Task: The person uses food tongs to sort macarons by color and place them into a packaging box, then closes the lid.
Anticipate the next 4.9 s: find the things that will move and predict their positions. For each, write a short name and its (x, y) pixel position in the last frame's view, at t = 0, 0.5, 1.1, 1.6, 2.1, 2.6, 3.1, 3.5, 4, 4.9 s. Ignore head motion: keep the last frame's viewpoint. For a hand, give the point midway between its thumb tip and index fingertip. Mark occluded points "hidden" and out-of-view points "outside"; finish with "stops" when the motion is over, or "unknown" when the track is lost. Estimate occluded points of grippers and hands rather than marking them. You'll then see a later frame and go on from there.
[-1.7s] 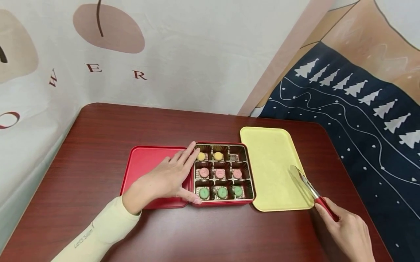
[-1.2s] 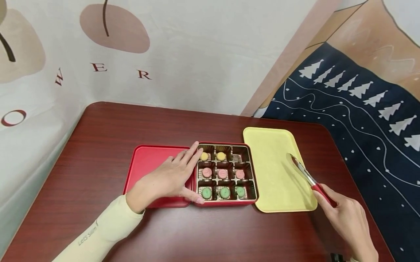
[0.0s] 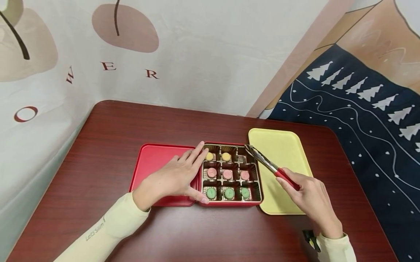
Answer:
metal tongs with red handles: (275, 170) (272, 170) (272, 169) (285, 165) (315, 168) (327, 174) (326, 174) (326, 177) (324, 177) (327, 180)
right hand: (275, 177) (272, 177) (273, 178) (283, 172) (313, 174) (323, 181) (324, 181) (323, 183) (323, 184) (326, 173)

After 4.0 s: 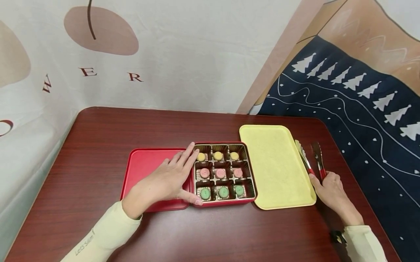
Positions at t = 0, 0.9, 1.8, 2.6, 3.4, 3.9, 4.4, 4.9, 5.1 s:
right hand: (316, 176) (318, 165) (277, 153) (248, 169) (242, 179) unknown

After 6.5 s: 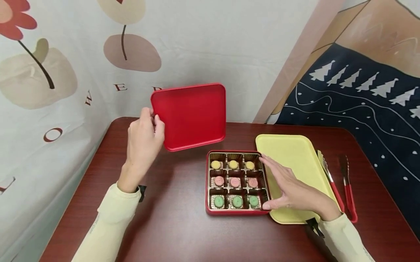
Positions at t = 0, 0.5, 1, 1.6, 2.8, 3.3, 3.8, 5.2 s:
red square tin lid: (191, 116) (214, 120) (239, 130) (242, 140) (239, 175) (238, 182) stops
left hand: (149, 117) (175, 116) (198, 125) (201, 141) (198, 185) (197, 193) (202, 205) (203, 185)
right hand: (256, 181) (263, 142) (255, 138) (262, 149) (264, 176) (264, 182) (262, 204) (260, 188)

